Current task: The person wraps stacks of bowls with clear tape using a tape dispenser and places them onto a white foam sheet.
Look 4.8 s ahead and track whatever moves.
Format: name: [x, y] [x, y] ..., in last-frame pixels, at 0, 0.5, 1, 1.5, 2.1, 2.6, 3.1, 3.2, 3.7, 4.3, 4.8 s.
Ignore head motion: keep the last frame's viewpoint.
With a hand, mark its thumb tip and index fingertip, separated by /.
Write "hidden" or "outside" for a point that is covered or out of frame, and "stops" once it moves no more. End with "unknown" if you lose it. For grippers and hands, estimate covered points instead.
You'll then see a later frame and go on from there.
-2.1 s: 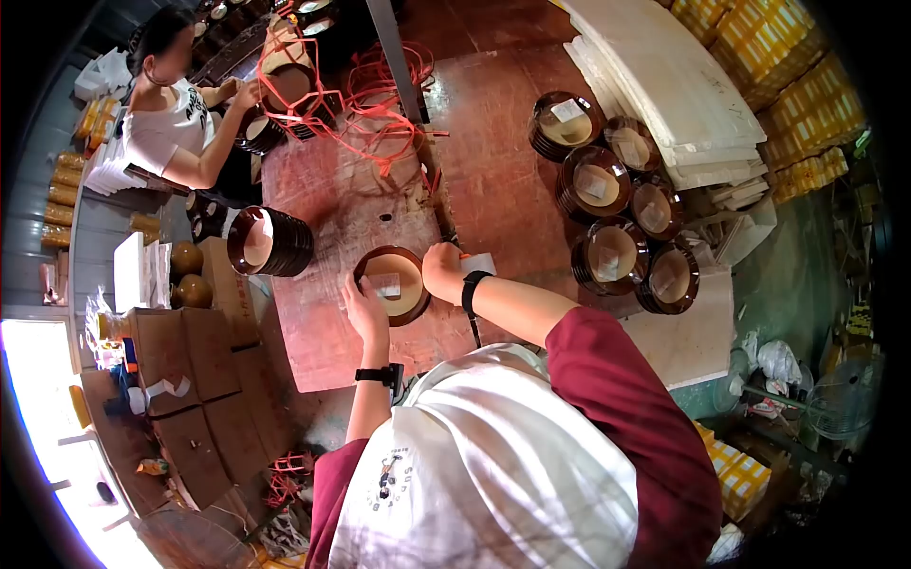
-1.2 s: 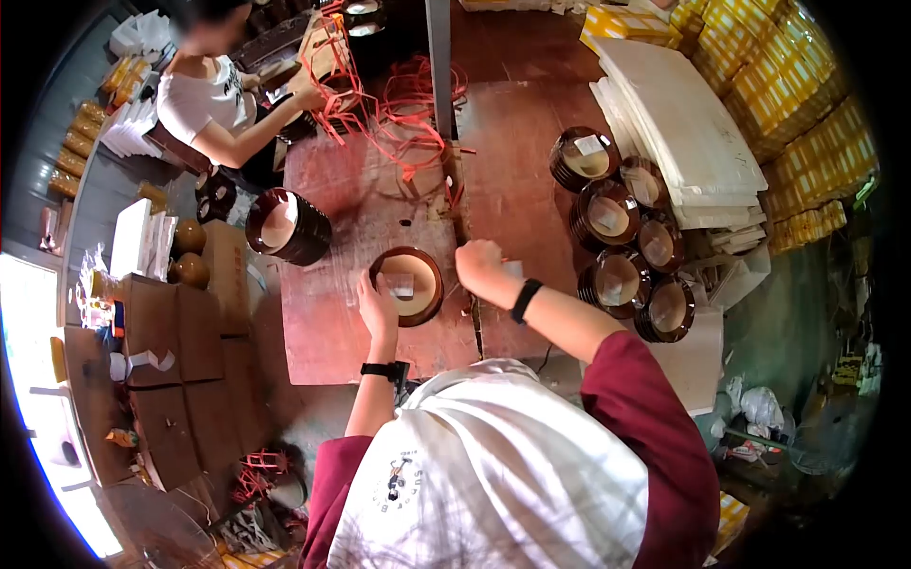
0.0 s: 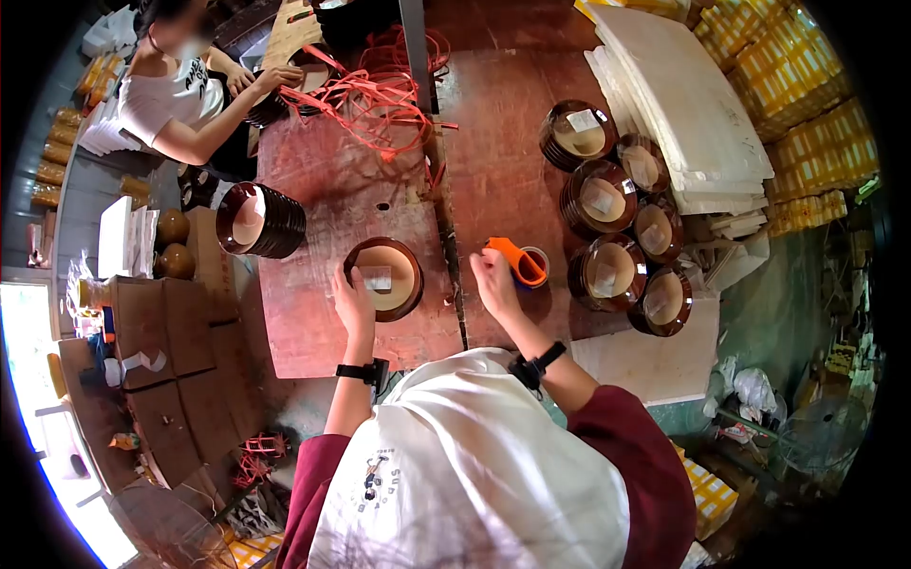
left hand: [356, 268]/[343, 262] [356, 268]/[342, 261] [356, 267]/[342, 261] [360, 267]/[346, 261] [425, 294]/[431, 265] [426, 286]/[429, 266] [425, 291]/[427, 265] [425, 289]/[428, 265] [426, 288]/[426, 259] [428, 287]/[427, 259] [433, 281]/[428, 257]
right hand: [474, 259]/[483, 250] [472, 242]/[442, 268] [454, 275]/[453, 274] [451, 266]/[448, 272] [452, 271]/[451, 278] [459, 271]/[458, 279] [482, 267]/[480, 277] [482, 268]/[481, 277] [482, 268]/[481, 274] stops

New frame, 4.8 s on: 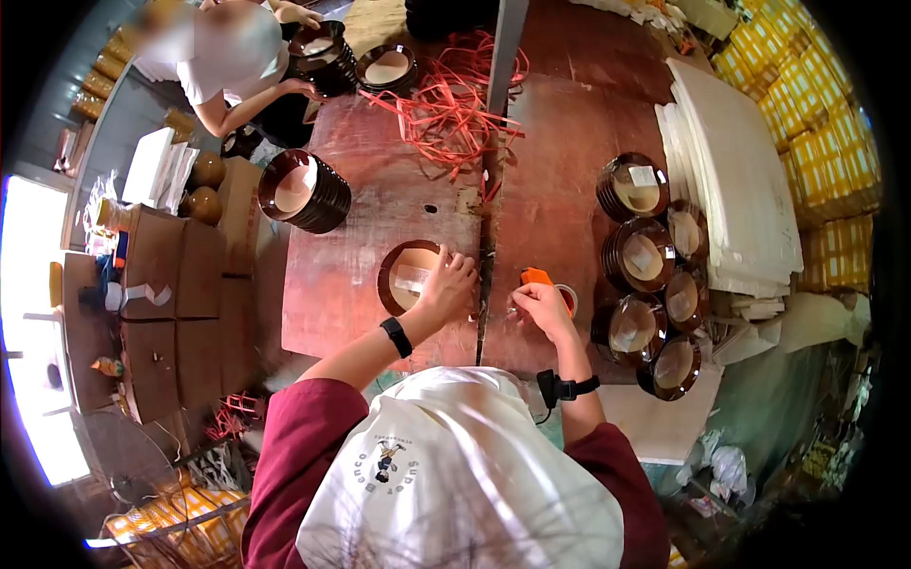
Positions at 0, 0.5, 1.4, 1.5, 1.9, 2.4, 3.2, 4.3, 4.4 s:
left hand: [468, 297]/[468, 273] [463, 301]/[469, 273] [468, 299]/[477, 279] [468, 300]/[477, 280] [467, 299]/[478, 278] [469, 300]/[482, 280] [467, 314]/[480, 261] [392, 279]/[384, 256] [385, 247]/[377, 239]
right hand: [516, 293]/[512, 298] [511, 295]/[508, 299] [468, 283]/[465, 286] [463, 284]/[461, 289] [459, 288]/[462, 294] [454, 295]/[454, 298] [472, 270]/[458, 273] [532, 306]/[539, 303] [506, 306]/[505, 311]

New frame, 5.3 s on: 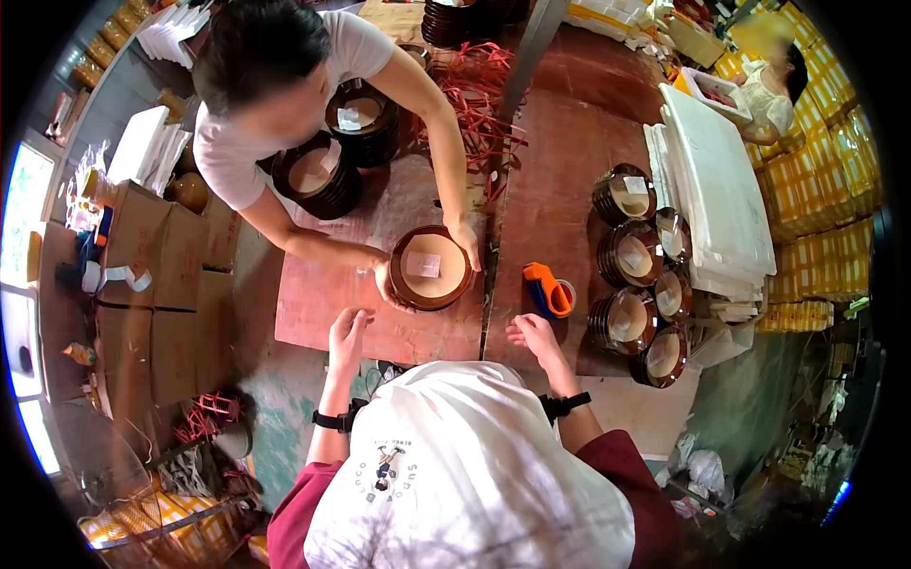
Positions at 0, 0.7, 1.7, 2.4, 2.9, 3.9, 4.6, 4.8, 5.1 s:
orange and blue tape dispenser: [548, 292] [548, 292] [548, 292] [551, 287] [474, 284] [493, 264] [521, 251] [520, 254] [510, 255]
left hand: [362, 312]/[370, 313] [379, 257]/[387, 259] [377, 277]/[381, 272] [350, 303]/[358, 301] [405, 292]/[408, 264] [297, 271]/[302, 276] [390, 276]/[385, 287] [390, 274]/[384, 285] [387, 276]/[357, 271]
right hand: [517, 317]/[512, 322] [499, 293]/[492, 304] [449, 255]/[441, 256] [538, 296]/[554, 291] [497, 298]/[486, 284] [468, 256]/[486, 272] [507, 230]/[515, 250] [512, 236]/[517, 255] [503, 235]/[509, 258]

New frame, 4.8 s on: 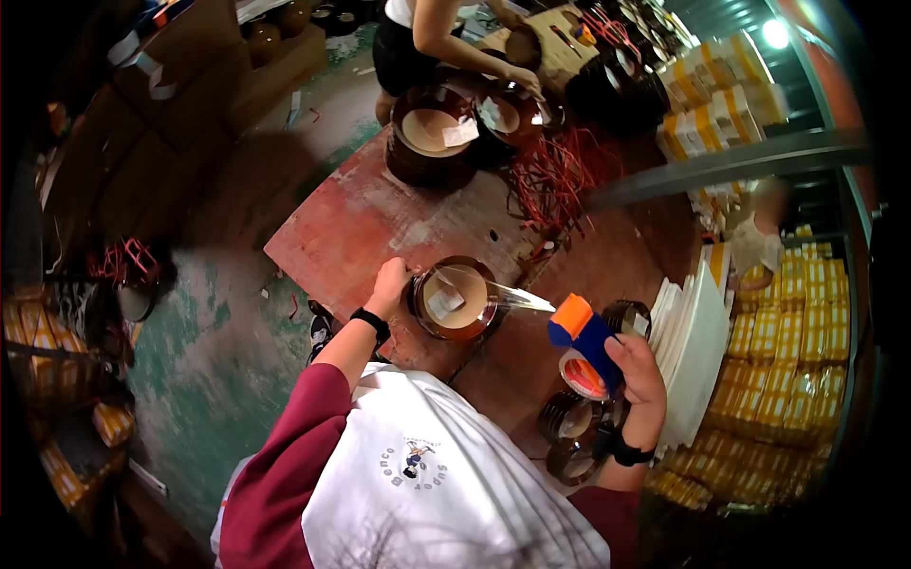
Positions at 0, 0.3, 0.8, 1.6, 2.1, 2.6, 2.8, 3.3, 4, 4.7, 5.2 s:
stack of brown glazed bowls: [454, 297] [454, 297] [454, 297] [454, 297] [452, 295] [483, 271] [485, 266] [487, 262] [493, 282] [488, 267] [477, 270]
orange and blue tape dispenser: [587, 347] [585, 346] [577, 347] [553, 376] [522, 373] [528, 345] [526, 326] [506, 342] [510, 365] [501, 365] [487, 355]
left hand: [422, 268]/[407, 273] [419, 269]/[394, 245] [413, 259]/[391, 250] [475, 342]/[494, 285] [456, 347]/[486, 314] [509, 299]/[523, 271] [529, 275]/[524, 252] [512, 292]/[533, 256] [516, 319]/[536, 302] [532, 281]/[530, 242] [527, 263]/[503, 230]
right hand: [610, 340]/[594, 351] [611, 339]/[591, 351] [600, 342]/[580, 348] [562, 372]/[559, 383] [531, 372]/[526, 381] [551, 340]/[533, 347] [547, 322]/[534, 327] [527, 335]/[515, 340] [530, 357]/[517, 357] [520, 358]/[506, 356] [508, 340]/[490, 346]

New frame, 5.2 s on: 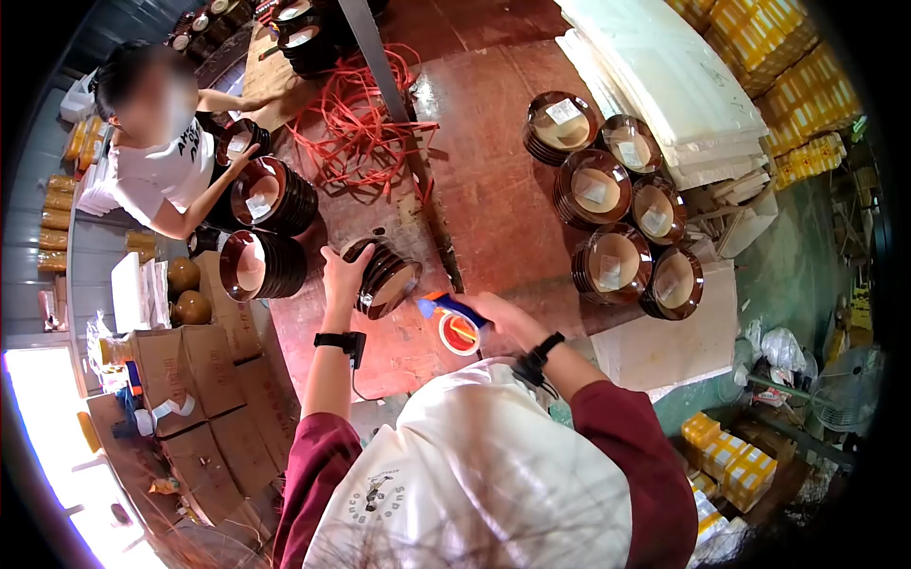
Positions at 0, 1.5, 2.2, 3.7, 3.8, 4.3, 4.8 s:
stack of brown glazed bowls: [380, 279] [383, 276] [376, 269] [494, 159] [493, 158] stops
orange and blue tape dispenser: [454, 321] [498, 313] [520, 324] [569, 350] [567, 350] [560, 343] [465, 337]
left hand: [372, 247]/[337, 253] [386, 281]/[368, 236] [350, 290]/[358, 283] [480, 172]/[480, 172] [478, 171]/[478, 170] [485, 163]/[485, 171] [326, 317]/[332, 314]
right hand: [452, 295]/[450, 312] [504, 306]/[505, 317] [528, 317]/[521, 330] [581, 343]/[576, 357] [578, 344]/[575, 357] [572, 333]/[567, 346] [455, 322]/[461, 313]

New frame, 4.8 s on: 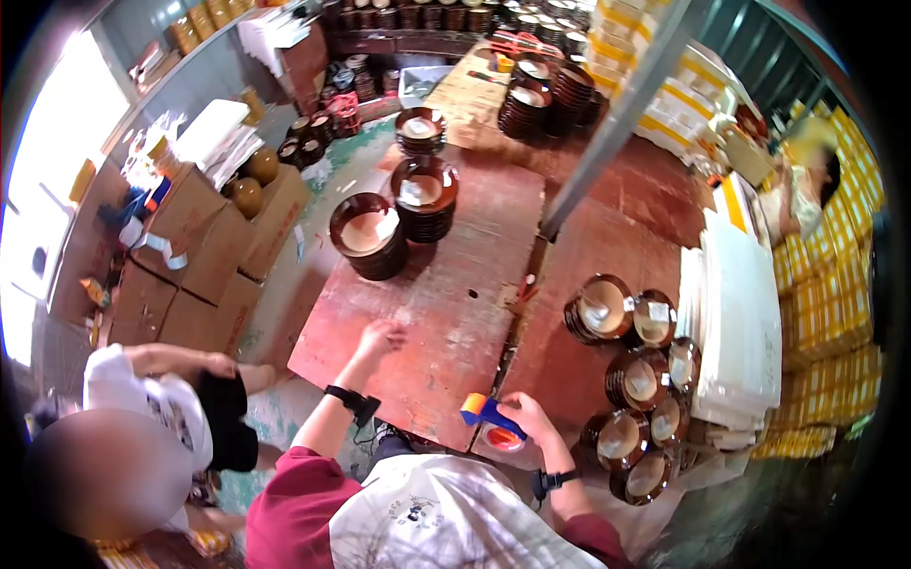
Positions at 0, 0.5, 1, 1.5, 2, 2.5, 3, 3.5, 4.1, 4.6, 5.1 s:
orange and blue tape dispenser: [494, 421] [395, 308] [386, 304] [408, 367] [422, 390] [474, 448] [460, 443] [421, 437] [413, 435] [409, 442] [402, 443]
stack of brown glazed bowls: [369, 235] [368, 233] [368, 237] [390, 306] [402, 324] stops
left hand: [394, 323]/[398, 325] [343, 226]/[357, 223] [344, 236]/[359, 234] [362, 295]/[375, 290] [371, 314]/[385, 309] [353, 369]/[364, 366] [392, 394]/[401, 394] [360, 400]/[384, 416] [374, 416]/[376, 416] [373, 417]/[377, 420] [378, 409]/[382, 413]
right hand: [498, 406]/[500, 402] [388, 287]/[398, 277] [380, 286]/[391, 273] [405, 355]/[410, 333] [419, 377]/[427, 365] [483, 439]/[488, 424] [470, 446]/[483, 419] [430, 444]/[444, 405] [414, 454]/[438, 421] [408, 462]/[438, 446] [399, 468]/[440, 453]

